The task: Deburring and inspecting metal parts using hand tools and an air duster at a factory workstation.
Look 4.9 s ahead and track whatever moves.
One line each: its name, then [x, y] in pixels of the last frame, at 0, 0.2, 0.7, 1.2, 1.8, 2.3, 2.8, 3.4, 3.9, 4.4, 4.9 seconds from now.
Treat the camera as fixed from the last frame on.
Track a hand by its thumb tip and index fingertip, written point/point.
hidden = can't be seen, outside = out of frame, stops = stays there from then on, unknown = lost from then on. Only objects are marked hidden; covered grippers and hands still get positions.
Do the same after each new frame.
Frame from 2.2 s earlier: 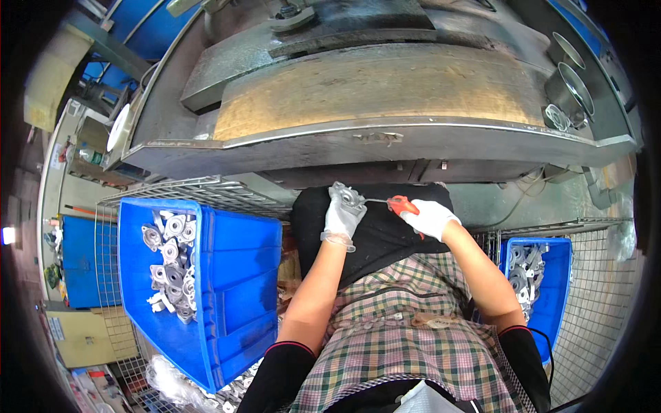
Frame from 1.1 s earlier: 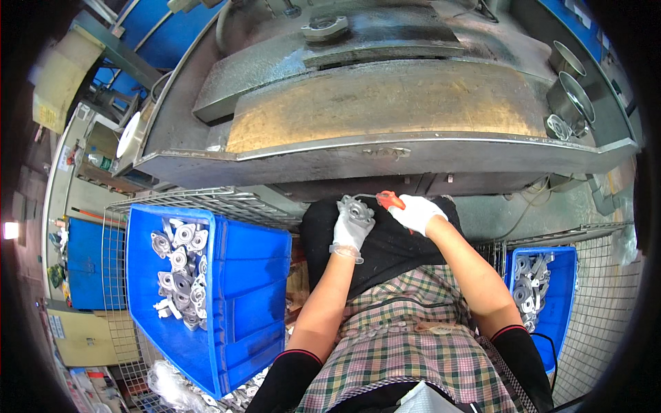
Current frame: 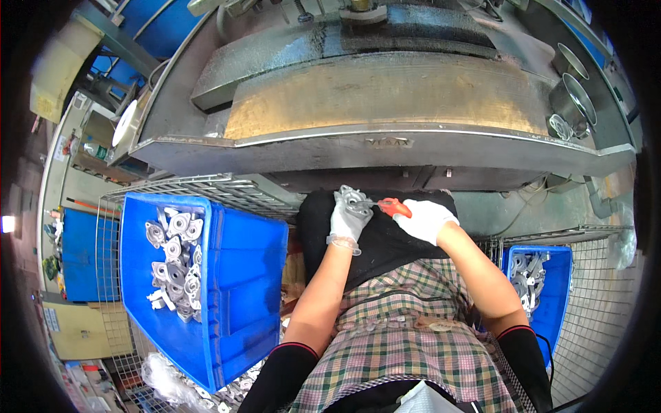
red air duster gun: [393, 208] [401, 215] [406, 213] [404, 225] [610, 202] [606, 214] [601, 226] stops
cast metal flange part: [354, 201] [355, 200] [355, 202] [355, 203] [366, 74] [353, 39] [364, 82] [365, 82] [370, 84] [374, 83] [376, 84]
dark-handled brush: hidden hidden hidden hidden [580, 116] [580, 116] [580, 116] [590, 101] [595, 132] [529, 36] outside
left hand: [334, 192]/[352, 189] [335, 192]/[353, 189] [334, 192]/[356, 189] [336, 192]/[353, 191] [388, 100]/[358, 54] [380, 57]/[357, 23] [384, 91]/[364, 67] [386, 93]/[365, 68] [388, 98]/[369, 68] [393, 97]/[371, 69] [394, 97]/[372, 70]
right hand: [397, 217]/[406, 215] [406, 225]/[416, 223] [409, 223]/[419, 220] [409, 236]/[419, 233] [598, 204]/[602, 200] [604, 181]/[613, 174] [595, 112]/[594, 109] [605, 110]/[604, 105] [605, 142]/[605, 134] [562, 57]/[557, 51] outside

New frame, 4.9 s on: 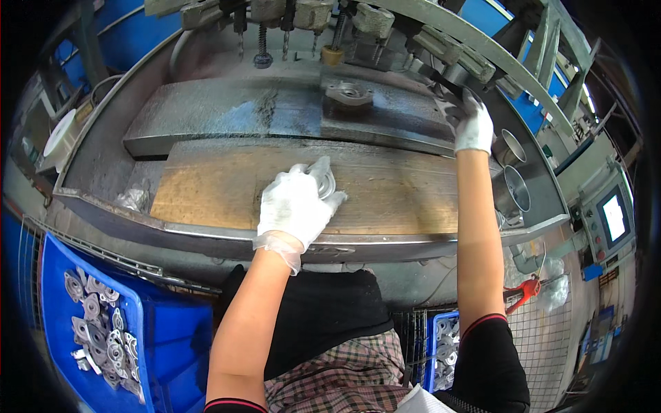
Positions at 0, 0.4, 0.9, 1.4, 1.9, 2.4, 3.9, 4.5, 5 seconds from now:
red air duster gun: [528, 289] [528, 289] [528, 289] [528, 289] [528, 289] [528, 289] [528, 289] [522, 283] [537, 270]
cast metal flange part: [322, 179] [323, 179] [326, 178] [328, 177] [329, 178] [324, 187] [323, 159] [321, 206] [315, 292]
dark-handled brush: [429, 73] [403, 60] [398, 81] [366, 105] [339, 106] [261, 92] [518, 202] stops
left hand: [338, 197]/[320, 162] [340, 196]/[321, 162] [340, 196]/[323, 162] [342, 196]/[323, 164] [340, 193]/[323, 164] [335, 190]/[320, 181] [339, 171]/[321, 136] [343, 186]/[321, 154] [293, 277]/[322, 275]
right hand: [466, 92]/[462, 87] [440, 81]/[439, 76] [412, 88]/[414, 87] [383, 98]/[383, 95] [344, 96]/[348, 100] [269, 91]/[284, 91] [546, 255]/[548, 244] [531, 285]/[529, 282] [531, 282]/[525, 277]

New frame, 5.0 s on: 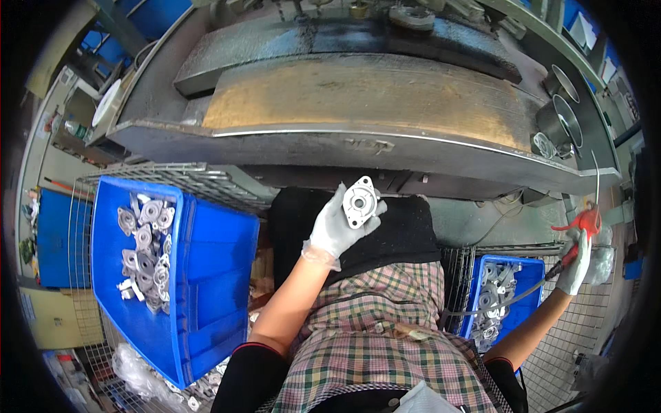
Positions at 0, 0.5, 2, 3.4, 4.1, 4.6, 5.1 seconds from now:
red air duster gun: [587, 223] [401, 225] [381, 221] [372, 198] [382, 202] [497, 216] [590, 244]
cast metal flange part: [359, 202] [349, 204] [347, 204] [347, 206] [345, 206] [355, 204] [385, 209]
left hand: [338, 186]/[368, 185] [332, 191]/[352, 190] [329, 193]/[349, 189] [332, 194]/[349, 191] [330, 194]/[350, 192] [335, 190]/[362, 190] [360, 188]/[394, 191]
right hand: [580, 234]/[575, 228] [405, 238]/[412, 223] [390, 232]/[399, 222] [379, 208]/[389, 202] [387, 212]/[398, 208] [489, 231]/[491, 215] [586, 240]/[592, 242]

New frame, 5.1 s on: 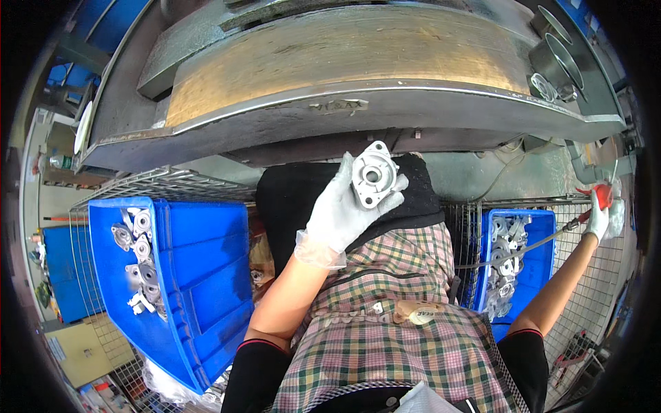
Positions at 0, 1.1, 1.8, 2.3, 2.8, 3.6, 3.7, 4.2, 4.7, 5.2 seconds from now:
cast metal flange part: [373, 176] [518, 252] hidden hidden hidden hidden hidden hidden hidden hidden
cast metal flange part: hidden hidden outside outside outside [371, 56] [371, 56] [369, 46] [376, 37] [377, 31]
cast metal flange part: hidden hidden hidden hidden hidden [124, 226] [116, 220] [192, 35] outside outside
left hand: [340, 156]/[380, 154] [423, 193]/[424, 168] [114, 205]/[114, 180] [219, 286]/[216, 273] [227, 263]/[212, 250] [115, 225]/[115, 217] [104, 219]/[105, 211] [180, 34]/[185, 26] outside outside
right hand: [596, 191]/[602, 193] [522, 260]/[524, 248] [407, 66]/[394, 53] outside outside [421, 70]/[415, 62] [421, 70]/[415, 62] [404, 76]/[402, 70] [401, 79]/[399, 71] [402, 84]/[398, 73]

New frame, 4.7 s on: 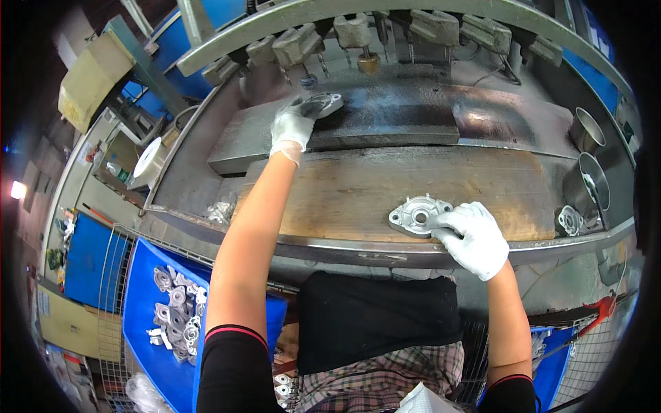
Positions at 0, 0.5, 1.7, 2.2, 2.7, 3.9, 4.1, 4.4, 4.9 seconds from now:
red air duster gun: [604, 307] [604, 307] [604, 307] [604, 307] [602, 305] [407, 304] [400, 297] [404, 291] [400, 305]
cast metal flange part: [419, 217] [422, 211] [422, 225] [396, 304] [369, 300] [357, 286] [359, 287] [358, 288] [356, 282]
left hand: [315, 110]/[310, 101] [310, 108]/[309, 101] [361, 217]/[361, 197] [392, 297]/[391, 251] [354, 270]/[362, 281] [342, 267]/[350, 273] [345, 266]/[355, 271] [341, 267]/[352, 271] [361, 283]/[357, 279]
right hand: [439, 232]/[438, 226] [438, 238]/[437, 228] [436, 222]/[436, 217] [414, 314]/[417, 301] [589, 309]/[608, 307] [405, 313]/[413, 316] [398, 306]/[405, 311] [399, 302]/[411, 307] [397, 317]/[408, 316]

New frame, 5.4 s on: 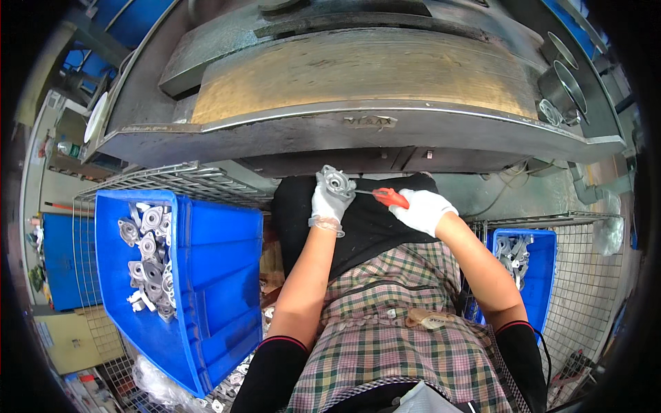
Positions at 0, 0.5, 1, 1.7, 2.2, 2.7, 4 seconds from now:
red air duster gun: [389, 197] [391, 193] [378, 187] [373, 175] [374, 174] [393, 199] [595, 208]
cast metal flange part: [336, 183] [338, 182] [338, 183] [338, 184] [337, 184] [334, 182] [321, 63]
left hand: [316, 171]/[332, 170] [318, 172]/[333, 166] [321, 175]/[336, 168] [320, 172]/[338, 165] [322, 172]/[339, 165] [314, 173]/[335, 170] [333, 69]/[322, 44]
right hand: [393, 210]/[403, 205] [395, 205]/[405, 201] [380, 200]/[389, 199] [374, 186]/[385, 186] [373, 187]/[383, 188] [392, 211]/[403, 208] [605, 207]/[608, 204]

